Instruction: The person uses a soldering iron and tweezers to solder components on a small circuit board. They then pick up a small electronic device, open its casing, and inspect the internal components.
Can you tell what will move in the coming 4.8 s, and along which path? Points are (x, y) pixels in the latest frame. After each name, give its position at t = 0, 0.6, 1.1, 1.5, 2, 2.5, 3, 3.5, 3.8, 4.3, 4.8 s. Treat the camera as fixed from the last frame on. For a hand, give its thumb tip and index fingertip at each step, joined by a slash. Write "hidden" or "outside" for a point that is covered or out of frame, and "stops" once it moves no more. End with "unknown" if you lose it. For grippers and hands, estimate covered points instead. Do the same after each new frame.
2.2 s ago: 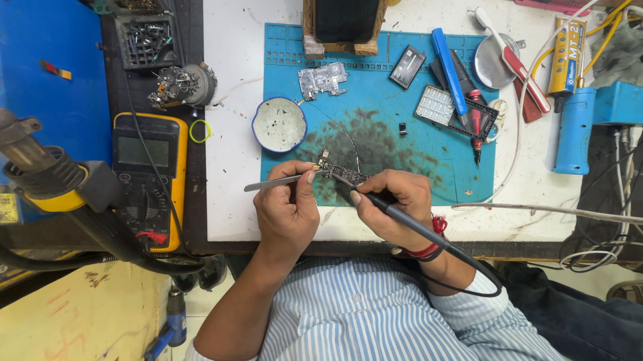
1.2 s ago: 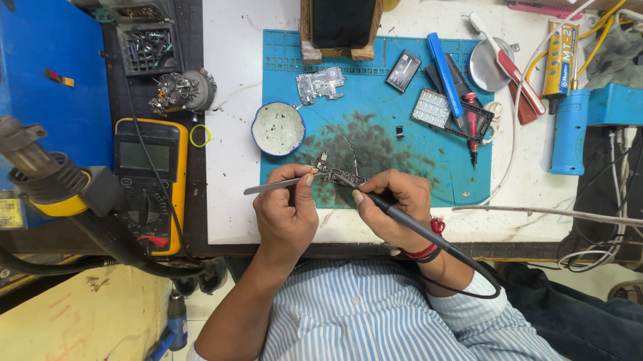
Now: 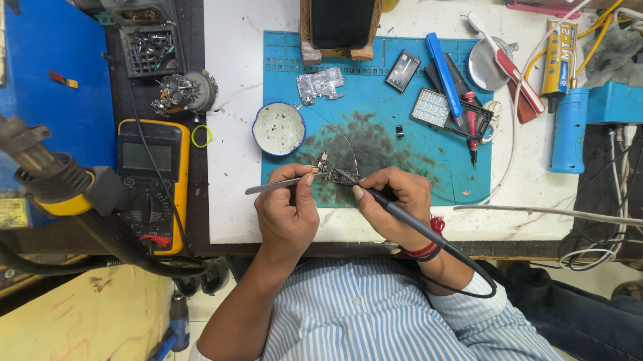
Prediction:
metal tweezers: (285, 183) (280, 181) (285, 185) (292, 187) (301, 183) (303, 188) stops
black corded soldering iron: (396, 211) (372, 199) (374, 194) (384, 197) (410, 209) (405, 215) stops
small narrow circuit board: (340, 174) (346, 163) (341, 168) (341, 170) (349, 175) stops
left hand: (308, 173)/(307, 170) (306, 173)/(301, 167) (311, 176)/(308, 171) (319, 178)/(316, 169) (325, 176)/(324, 171) stops
right hand: (358, 189)/(366, 187) (347, 182)/(356, 163) (363, 179)/(361, 157) (357, 181)/(370, 152) (380, 193)/(388, 188) (373, 198)/(382, 194) stops

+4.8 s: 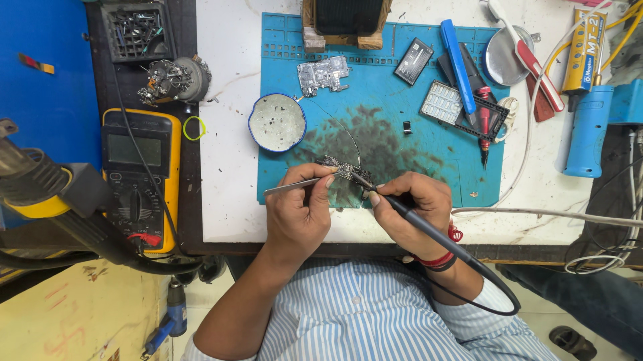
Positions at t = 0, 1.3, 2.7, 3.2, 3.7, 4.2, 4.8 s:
right hand: (374, 195)/(384, 192) (385, 185)/(389, 182) (383, 184)/(387, 184) stops

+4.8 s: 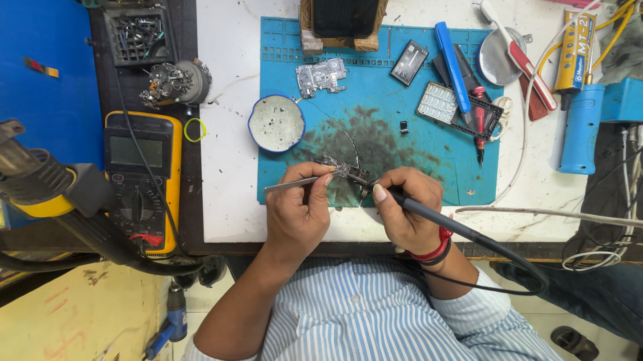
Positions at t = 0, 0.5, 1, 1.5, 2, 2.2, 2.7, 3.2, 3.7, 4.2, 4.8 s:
black corded soldering iron: (410, 205) (409, 204) (408, 205) (406, 208) (408, 202) (383, 200) (407, 192) (416, 204) (410, 205) stops
right hand: (378, 186)/(382, 189) (377, 186)/(381, 189) (376, 186)/(381, 189) (374, 189)/(379, 188) (382, 175)/(380, 166) (368, 181)/(367, 168) (386, 175)/(399, 158) (384, 185)/(384, 185) (378, 186)/(381, 185) stops

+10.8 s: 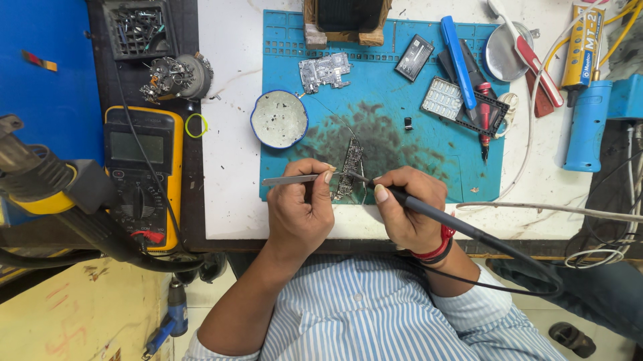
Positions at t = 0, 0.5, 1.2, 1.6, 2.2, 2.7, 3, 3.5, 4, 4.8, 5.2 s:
metal tweezers: (302, 178) (302, 177) (300, 177) (290, 177) (303, 164) (303, 164) (303, 164) (311, 170) (242, 178) (231, 201) (249, 171)
black corded soldering iron: (414, 204) (411, 203) (419, 201) (433, 201) (441, 196) (443, 184) (444, 190) (445, 186) (448, 186) (444, 186) (443, 186)
left hand: (327, 171)/(325, 169) (327, 171)/(323, 168) (325, 171)/(322, 168) (318, 169)/(317, 163) (364, 225)/(362, 207) (437, 342)/(431, 309) (430, 337)/(415, 305) (308, 184)/(299, 169) (274, 170)/(268, 156) (262, 184)/(261, 171) (261, 154)/(252, 131)
right hand: (378, 186)/(380, 182) (377, 185)/(379, 183) (385, 182)/(385, 177) (404, 175)/(406, 171) (415, 172)/(422, 161) (416, 165)/(423, 152) stops

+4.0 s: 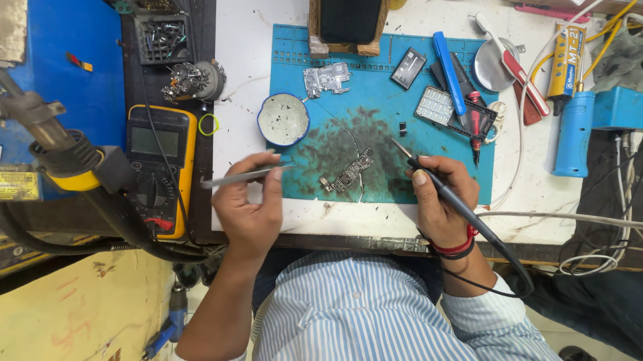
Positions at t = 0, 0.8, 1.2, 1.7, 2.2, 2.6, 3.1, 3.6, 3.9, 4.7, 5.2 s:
metal tweezers: (247, 174) (236, 196) (254, 168) (242, 164) (254, 165) (254, 159) (250, 159) (273, 169) (300, 184) stops
black corded soldering iron: (443, 191) (440, 191) (438, 190) (439, 192) (440, 190) (440, 191) (440, 191) (438, 195) (396, 209) (417, 206) (410, 215)
left hand: (277, 170)/(272, 156) (266, 183)/(266, 171) (266, 155)/(258, 133) (246, 158)/(251, 141) (273, 159)/(265, 141) (277, 152)/(271, 135) (271, 152)/(268, 139) (298, 164)/(297, 154) (325, 179)/(324, 171) stops
right hand: (418, 171)/(423, 158) (416, 174)/(422, 161) (415, 173)/(422, 160) (417, 175)/(423, 161) (417, 174)/(424, 159) (417, 174)/(423, 160) (417, 175)/(423, 162) (414, 178)/(419, 165) (375, 191)/(375, 176) (389, 189)/(395, 181) (378, 197)/(385, 194)

